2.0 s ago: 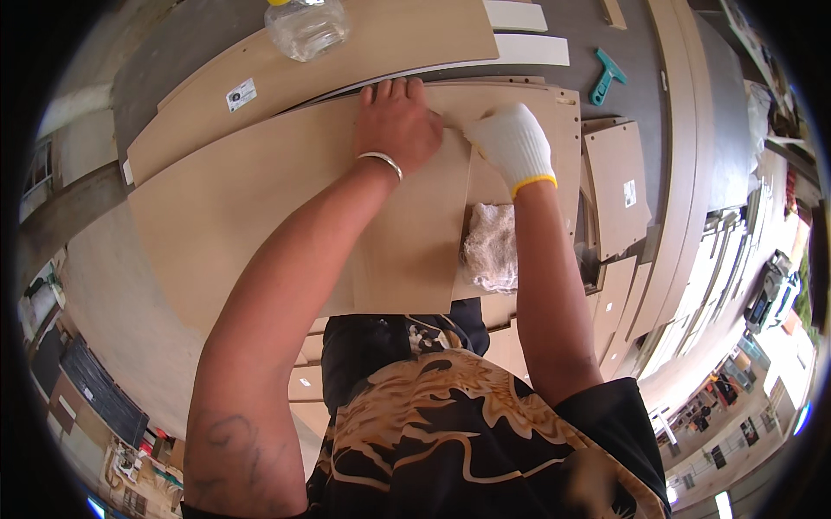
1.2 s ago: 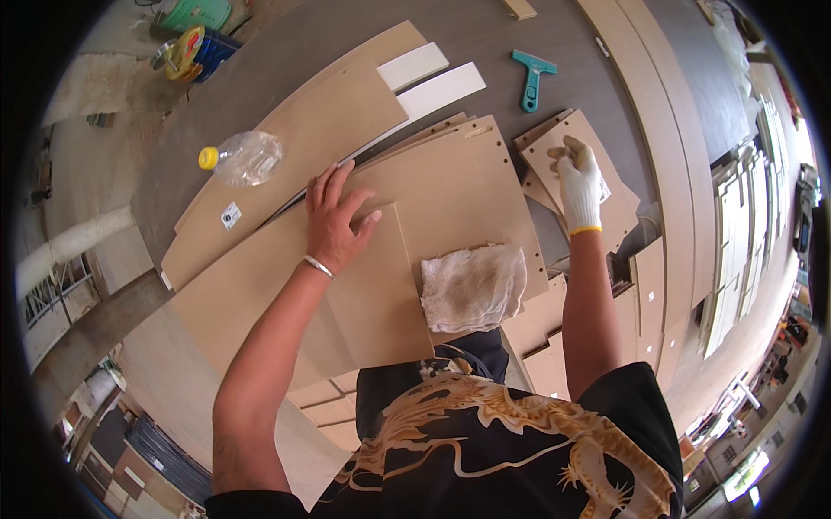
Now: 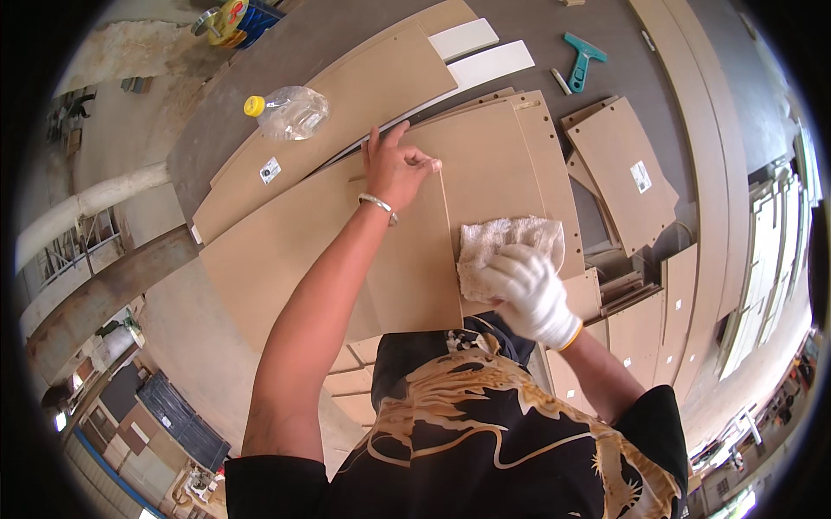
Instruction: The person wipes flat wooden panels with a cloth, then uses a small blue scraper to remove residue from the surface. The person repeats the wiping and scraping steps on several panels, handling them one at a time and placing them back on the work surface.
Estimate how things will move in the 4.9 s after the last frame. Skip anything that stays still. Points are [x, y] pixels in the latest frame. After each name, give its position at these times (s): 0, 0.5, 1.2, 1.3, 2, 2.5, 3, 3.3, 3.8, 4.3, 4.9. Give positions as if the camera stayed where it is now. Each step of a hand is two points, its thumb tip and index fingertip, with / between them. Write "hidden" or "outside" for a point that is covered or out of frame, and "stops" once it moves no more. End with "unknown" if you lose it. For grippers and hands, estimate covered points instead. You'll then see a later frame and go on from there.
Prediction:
off-white wiping cloth: [506, 253] [522, 206] [468, 148] [471, 147] [445, 157] [406, 150] [458, 209] [435, 279] [403, 310] [552, 232] [421, 186]
narrow wooden panel: [409, 253] [401, 267] [388, 268] [387, 266] [392, 267] [406, 280] [406, 269] [406, 255] [409, 263] [395, 338] [387, 459]
left hand: [437, 164]/[429, 167] [408, 232]/[385, 201] [420, 249]/[392, 217] [421, 250]/[393, 218] [418, 251]/[389, 218] [418, 251]/[397, 219] [392, 244]/[375, 221] [377, 231]/[367, 204] [343, 210]/[339, 197] [487, 285]/[442, 261] [430, 385]/[417, 379]
right hand: [507, 292]/[494, 261] [495, 243]/[499, 218] [447, 184]/[448, 154] [447, 191]/[448, 160] [424, 211]/[426, 184] [391, 198]/[381, 178] [447, 254]/[437, 231] [443, 302]/[433, 284] [427, 332]/[412, 326] [587, 222]/[584, 217] [405, 224]/[396, 197]

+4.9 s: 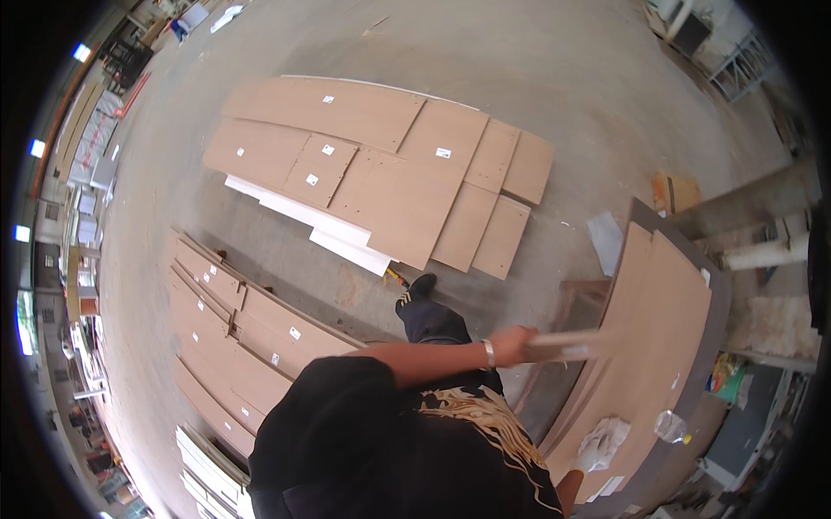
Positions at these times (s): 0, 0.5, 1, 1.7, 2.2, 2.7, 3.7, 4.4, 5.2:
off-white wiping cloth: [605, 441] [582, 431] [591, 436] [603, 441] [603, 441] [607, 444] [675, 382] [641, 461] [420, 502]
narrow wooden panel: [571, 345] [353, 188] [358, 181] [362, 181] [364, 182] hidden hidden hidden hidden
left hand: [524, 353]/[532, 340] [346, 222]/[345, 225] [337, 219]/[337, 220] [375, 234]/[364, 221] [413, 275]/[412, 274] [529, 317]/[528, 315] [589, 308]/[608, 291] [626, 445]/[634, 449] [498, 493]/[501, 478]
right hand: [609, 432]/[615, 431] [560, 410]/[581, 397] [532, 392]/[544, 379] [493, 414]/[504, 407] [472, 422]/[486, 418] [578, 432]/[596, 436] [660, 373]/[669, 366] [623, 464]/[627, 449] [408, 493]/[409, 494]

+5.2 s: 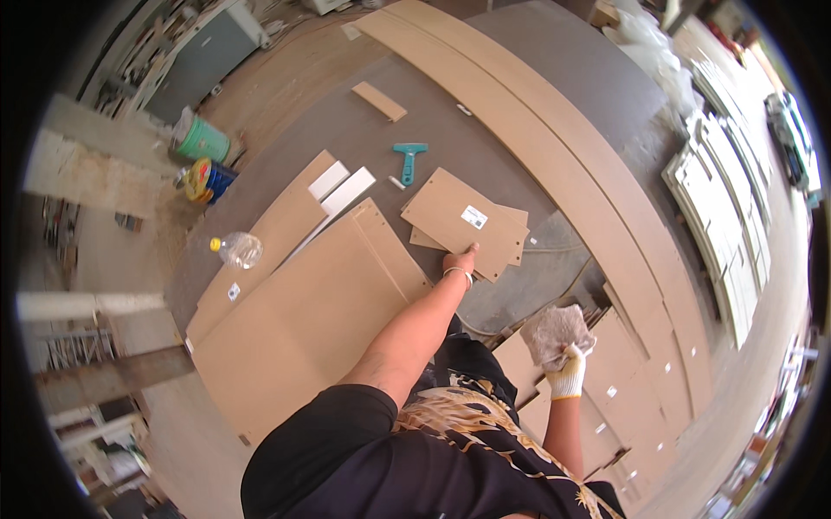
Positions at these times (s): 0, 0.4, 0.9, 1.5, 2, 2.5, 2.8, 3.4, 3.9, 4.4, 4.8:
off-white wiping cloth: [558, 335] [560, 291] [418, 266] [470, 290] [508, 190] [540, 246] [527, 277] [375, 321] [333, 323] [346, 326] [349, 285]
wide wooden panel with label and holes: [465, 221] [460, 231] [310, 339] [285, 339] stops
small wooden panel with label and holes: [510, 223] [510, 223] [510, 223] [510, 223] [465, 223] [495, 252] [443, 270] [256, 383] [268, 369] [266, 363] [281, 350]
small wooden panel with label and holes: hidden hidden hidden [415, 206] [416, 204] [441, 213] [390, 209] [269, 351] [265, 357] [262, 362] [259, 367]
left hand: [477, 245]/[465, 255] [453, 251]/[446, 256] [305, 356]/[306, 359] [307, 351]/[287, 338] [480, 255]/[469, 265] [508, 279]/[494, 282] [448, 308]/[442, 294] [269, 402]/[268, 394] [280, 375]/[252, 367] [279, 371]/[254, 362] [296, 363]/[273, 354]
right hand: [563, 347]/[567, 324] [576, 300]/[568, 279] [444, 262]/[432, 251] [498, 295]/[497, 283] [510, 204]/[517, 209] [540, 258]/[538, 264] [531, 271]/[526, 267] [388, 305]/[386, 299] [340, 330]/[354, 328] [355, 312]/[356, 312] [375, 277]/[372, 271]

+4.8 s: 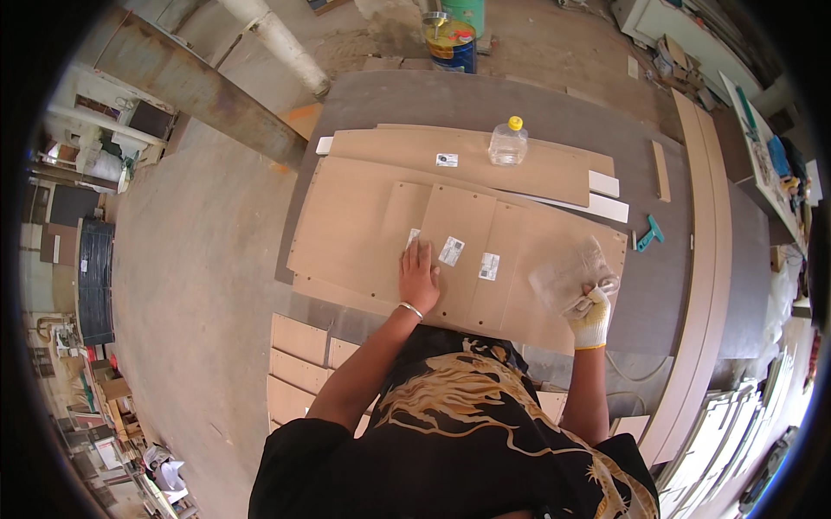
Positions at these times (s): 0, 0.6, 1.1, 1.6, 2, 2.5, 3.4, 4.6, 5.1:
off-white wiping cloth: [573, 276] [560, 256] [564, 216] [565, 191] [587, 218] [497, 200] [510, 182] [481, 306] [485, 276]
clear plastic bottle with yellow cap: [508, 143] [507, 145] [538, 142] [520, 148] stops
left hand: [435, 270]/[426, 243] [508, 163]/[501, 132] [536, 157]/[550, 157] [511, 159]/[521, 141] [494, 170]/[490, 141] [484, 303]/[469, 273] [495, 290]/[481, 260] [469, 248]/[466, 220] [460, 243]/[462, 221]
right hand: [588, 290]/[586, 281] [566, 273]/[569, 269] [585, 220]/[573, 208] [594, 200]/[577, 185] [613, 223]/[599, 210] [465, 209]/[473, 184] [505, 194]/[499, 178] [468, 345]/[453, 323] [480, 306]/[474, 283]

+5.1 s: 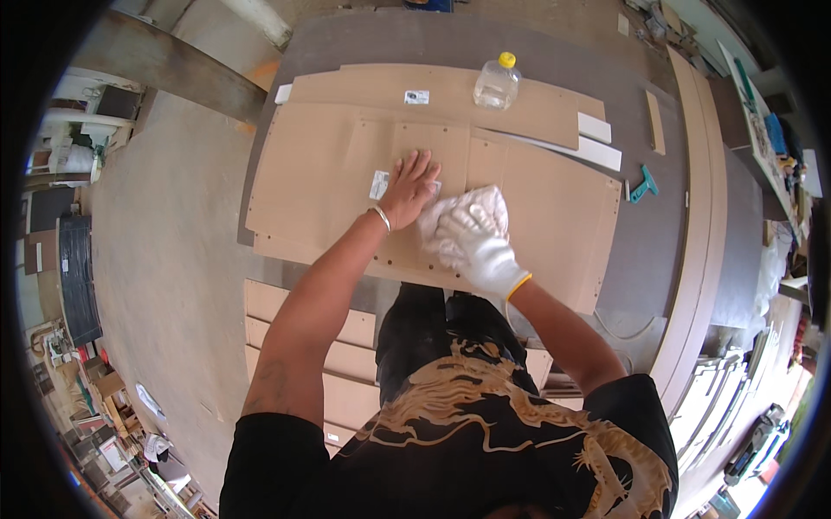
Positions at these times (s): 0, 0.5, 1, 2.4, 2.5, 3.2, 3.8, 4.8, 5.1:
off-white wiping cloth: [462, 223] [480, 170] [564, 244] [379, 164] [372, 152] [427, 235] [427, 234] [428, 176] [413, 244]
small wooden panel with label and holes: [428, 195] [428, 202] [428, 233] [410, 233] [408, 235] [401, 216] [392, 205] [360, 224] [357, 221]
left hand: [432, 187]/[435, 163] [442, 200]/[425, 158] [453, 307]/[438, 259] [378, 267]/[374, 269] [378, 268]/[374, 269] [358, 266]/[371, 262] [345, 254]/[380, 252] [373, 251]/[358, 225] [374, 258]/[357, 211]
right hand: [457, 257]/[450, 231] [468, 186]/[467, 159] [563, 254]/[566, 243] [353, 199]/[348, 173] [351, 182]/[348, 158] [406, 271]/[399, 252] [440, 275]/[419, 261] [403, 193]/[406, 167] [395, 262]/[387, 232]

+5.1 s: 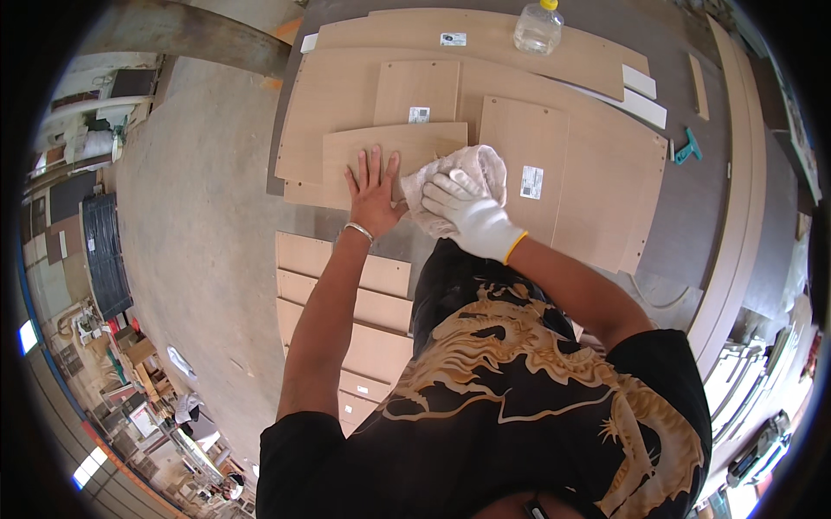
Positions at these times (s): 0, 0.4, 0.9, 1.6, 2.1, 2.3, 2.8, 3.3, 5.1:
off-white wiping cloth: [454, 186] [486, 139] [515, 179] [478, 108] [608, 212] stops
small metal blade: [671, 149] [671, 149] [671, 149] [671, 149] [671, 149] [671, 149] [671, 149] [671, 149] [475, 216]
small wooden panel with label and holes: [393, 165] [393, 162] [385, 158] [379, 163] [377, 164] [374, 170] [373, 170] [394, 166] [394, 112]
left hand: [411, 202]/[393, 154] [414, 197]/[389, 150] [408, 183]/[388, 135] [397, 180]/[389, 136] [443, 163]/[445, 133] [438, 169]/[442, 147] [442, 167]/[446, 145] [444, 176]/[444, 125] [373, 158]/[436, 129]
right hand: [434, 205]/[426, 174] [461, 170]/[458, 141] [481, 198]/[490, 176] [465, 138]/[468, 125] [572, 201]/[610, 193] [487, 212]/[514, 187] [424, 213]/[425, 199] [522, 213]/[516, 194] [484, 237]/[502, 188]

